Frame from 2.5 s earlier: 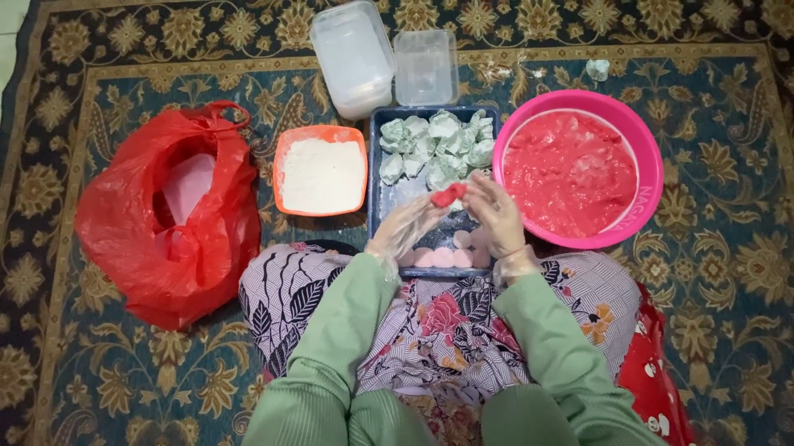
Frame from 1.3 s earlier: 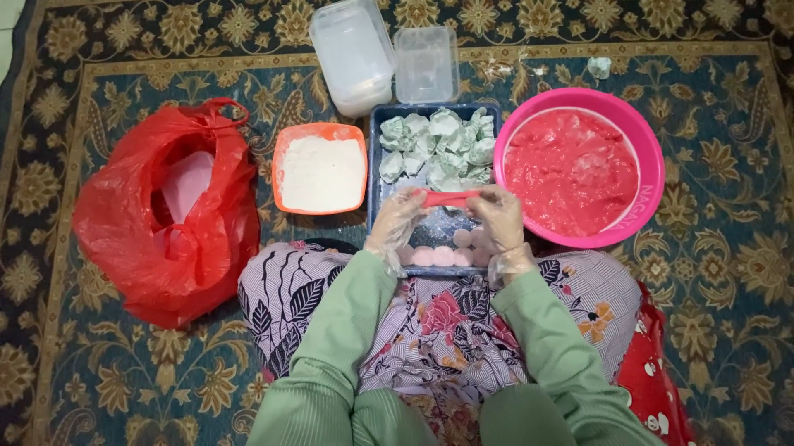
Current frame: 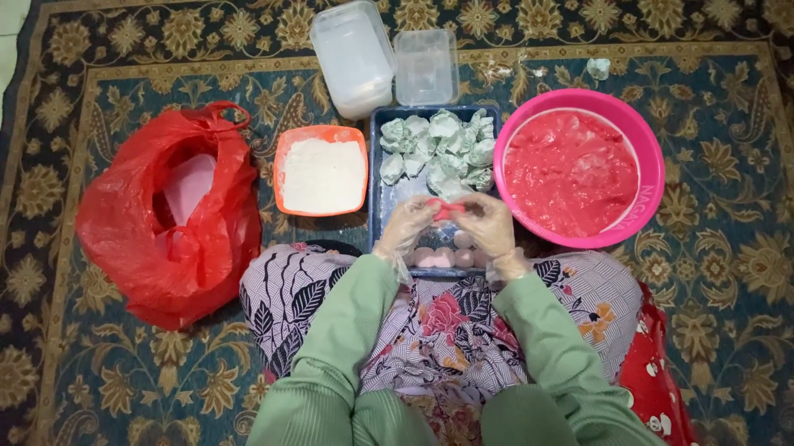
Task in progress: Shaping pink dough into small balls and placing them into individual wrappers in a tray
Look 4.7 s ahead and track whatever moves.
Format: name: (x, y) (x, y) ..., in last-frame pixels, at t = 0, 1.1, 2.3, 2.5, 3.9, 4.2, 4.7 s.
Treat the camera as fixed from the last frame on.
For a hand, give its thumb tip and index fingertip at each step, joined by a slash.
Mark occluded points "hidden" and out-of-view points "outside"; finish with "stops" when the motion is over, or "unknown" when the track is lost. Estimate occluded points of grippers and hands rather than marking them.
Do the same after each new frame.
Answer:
left hand: (440, 200)/(443, 203) (435, 196)/(455, 199) (430, 193)/(451, 197) (426, 194)/(452, 200) (426, 188)/(458, 198) (416, 185)/(454, 203) (427, 193)/(455, 200)
right hand: (443, 214)/(449, 200) (432, 230)/(453, 183) (452, 208)/(453, 189) (435, 223)/(451, 189) (440, 211)/(448, 187) (441, 222)/(432, 203) (427, 225)/(450, 184)

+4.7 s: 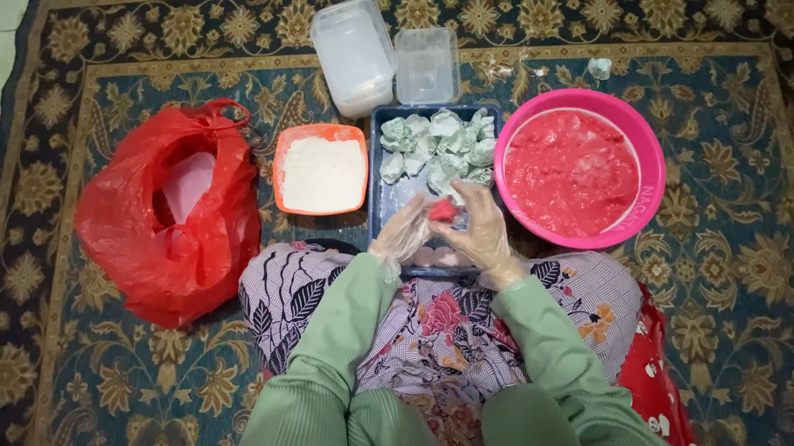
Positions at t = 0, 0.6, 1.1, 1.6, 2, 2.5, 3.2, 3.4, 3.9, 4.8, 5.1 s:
small piece of pink dough: (442, 211) (443, 206) (443, 192) (444, 205) (446, 213) (452, 197) (449, 211) (447, 215) (450, 200) (448, 211) (443, 209)
left hand: (427, 193)/(455, 200) (435, 195)/(436, 199) (423, 206)/(434, 191) (435, 195)/(455, 196) (444, 208)/(446, 206) (422, 193)/(427, 193) (445, 203)/(458, 205) (448, 210)/(453, 211) (426, 191)/(427, 193) (445, 203)/(455, 206) (439, 202)/(441, 201)
right hand: (427, 225)/(450, 184) (446, 210)/(451, 197) (464, 200)/(475, 172) (433, 224)/(448, 184) (441, 216)/(448, 203) (478, 193)/(489, 185) (429, 234)/(442, 187) (439, 224)/(444, 203) (470, 202)/(478, 191) (436, 227)/(444, 194) (448, 216)/(453, 204)

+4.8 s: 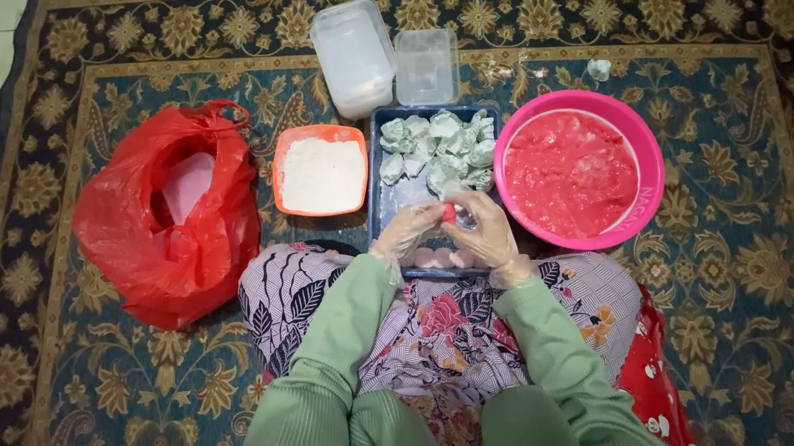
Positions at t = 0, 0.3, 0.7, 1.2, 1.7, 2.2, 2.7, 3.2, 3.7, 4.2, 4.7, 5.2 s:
small piece of pink dough: (448, 212) (443, 210) (453, 196) (442, 215) (442, 212) (450, 197) (447, 207) (446, 212) (454, 194) (449, 210) (444, 211) (456, 195)
left hand: (444, 204)/(455, 207) (439, 203)/(441, 202) (426, 193)/(430, 196) (439, 203)/(455, 202) (443, 209)/(443, 208) (424, 191)/(428, 194) (434, 205)/(455, 198) (443, 206)/(445, 206) (427, 202)/(429, 194) (437, 201)/(457, 198) (439, 206)/(442, 205) (431, 199)/(436, 198)
right hand: (436, 228)/(444, 194) (447, 217)/(452, 205) (479, 192)/(487, 185) (435, 220)/(437, 190) (442, 217)/(448, 204) (474, 195)/(480, 191) (436, 225)/(449, 190) (442, 217)/(448, 204) (477, 190)/(482, 177) (434, 226)/(451, 186) (442, 216)/(448, 204) (481, 194)/(486, 177)

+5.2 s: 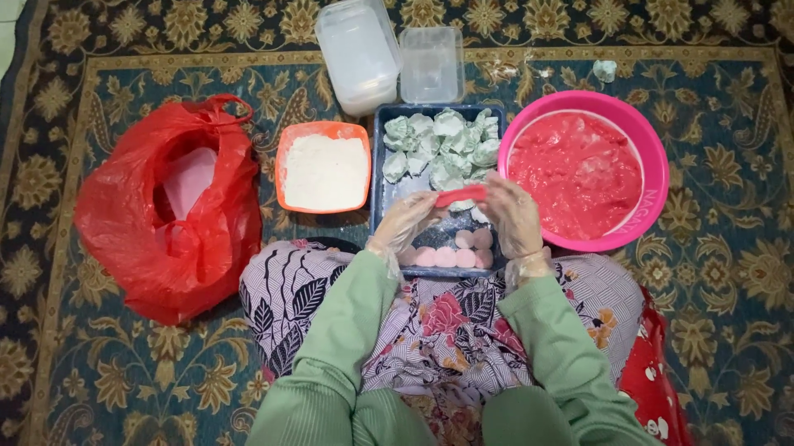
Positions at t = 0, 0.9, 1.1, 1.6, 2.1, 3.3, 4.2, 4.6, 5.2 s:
small piece of pink dough: (460, 195) (451, 214) (454, 204) (455, 190) (456, 209) (474, 198) (460, 208) (490, 191) (489, 193)
left hand: (435, 198)/(440, 197) (449, 203)/(454, 209) (439, 199)/(443, 200) (428, 192)/(451, 193) (446, 202)/(461, 200) (438, 225)/(456, 211) (440, 235)/(449, 192) (395, 181)/(433, 174) (401, 178)/(444, 182)
right hand: (485, 194)/(491, 177) (444, 220)/(449, 205) (454, 211)/(460, 199) (481, 193)/(491, 167) (438, 233)/(451, 190) (479, 200)/(492, 178) (445, 219)/(449, 195) (476, 198)/(499, 166) (497, 188)/(499, 171)

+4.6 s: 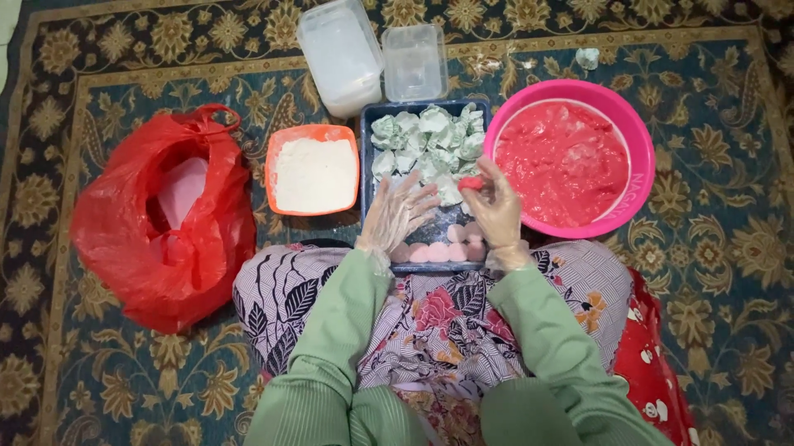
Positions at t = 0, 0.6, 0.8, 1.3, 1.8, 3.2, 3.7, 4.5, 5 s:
small piece of pink dough: (471, 183) (472, 185) (467, 187) (439, 188) (430, 200) (439, 202) (436, 200) (426, 208) (434, 201)
left hand: (380, 179)/(418, 170) (384, 176)/(428, 177) (384, 179)/(423, 176) (402, 182)/(439, 185) (404, 181)/(438, 185) (401, 178)/(445, 187) (396, 178)/(438, 186) (440, 217)/(431, 177) (428, 194)/(437, 185)
right hand: (457, 191)/(479, 158) (479, 180)/(481, 164) (471, 185)/(473, 165) (440, 208)/(452, 163) (436, 196)/(451, 165) (447, 186)/(483, 151) (466, 181)/(483, 157) (414, 223)/(435, 171) (429, 209)/(437, 182)

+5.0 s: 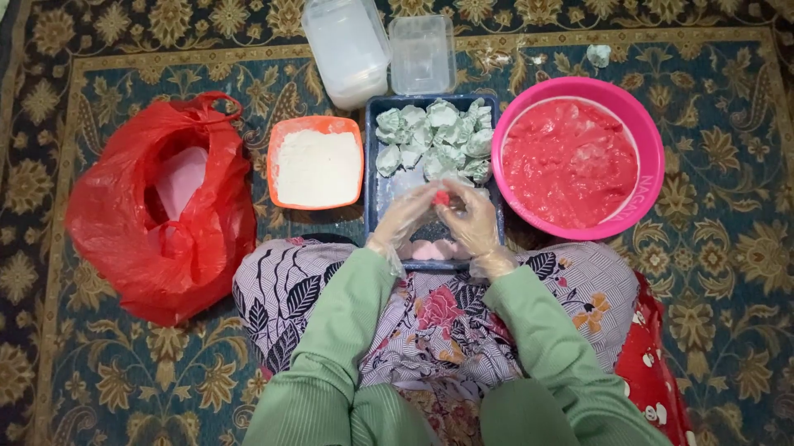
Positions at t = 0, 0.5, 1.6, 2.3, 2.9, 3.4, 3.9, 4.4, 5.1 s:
small piece of pink dough: (442, 198) (439, 202) (446, 204) (430, 211) (438, 217) (419, 213) (412, 219) (429, 228) (436, 209)
left hand: (436, 192)/(445, 183) (439, 193)/(447, 188) (444, 202)/(450, 194) (427, 199)/(431, 204) (439, 211)/(440, 205) (421, 211)/(421, 201) (416, 219)/(417, 209) (431, 224)/(435, 218) (441, 210)/(445, 203)
right hand: (436, 206)/(445, 179) (427, 212)/(431, 187) (432, 215)/(445, 180) (499, 176)/(503, 146) (491, 171)/(508, 139) (488, 168)/(510, 135) (474, 182)/(489, 147) (432, 230)/(434, 218) (446, 214)/(440, 201)

